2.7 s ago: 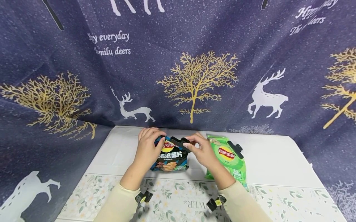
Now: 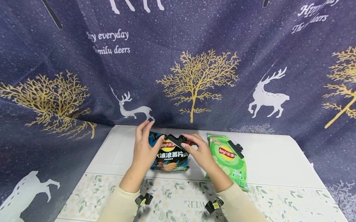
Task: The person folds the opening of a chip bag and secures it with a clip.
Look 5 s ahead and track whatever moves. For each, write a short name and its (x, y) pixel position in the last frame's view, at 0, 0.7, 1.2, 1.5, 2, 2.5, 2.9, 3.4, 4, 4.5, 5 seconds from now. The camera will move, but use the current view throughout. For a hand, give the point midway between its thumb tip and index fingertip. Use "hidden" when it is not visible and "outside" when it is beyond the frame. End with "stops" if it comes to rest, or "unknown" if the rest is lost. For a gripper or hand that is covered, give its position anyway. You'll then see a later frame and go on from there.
left hand: (158, 129) (144, 130) (145, 134) (148, 136) (148, 139) (150, 141) stops
right hand: (181, 140) (183, 142) (184, 147) (184, 148) (184, 149) (185, 151) (185, 154) (186, 153) (187, 154) (186, 155) (185, 157)

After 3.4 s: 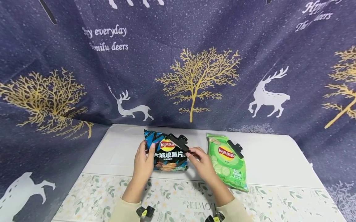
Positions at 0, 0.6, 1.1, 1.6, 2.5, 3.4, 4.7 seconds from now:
blue and black Lay's chip bag with a black clip: (167, 152) (168, 151) (168, 151) (168, 150) (169, 149) (171, 152) (174, 156)

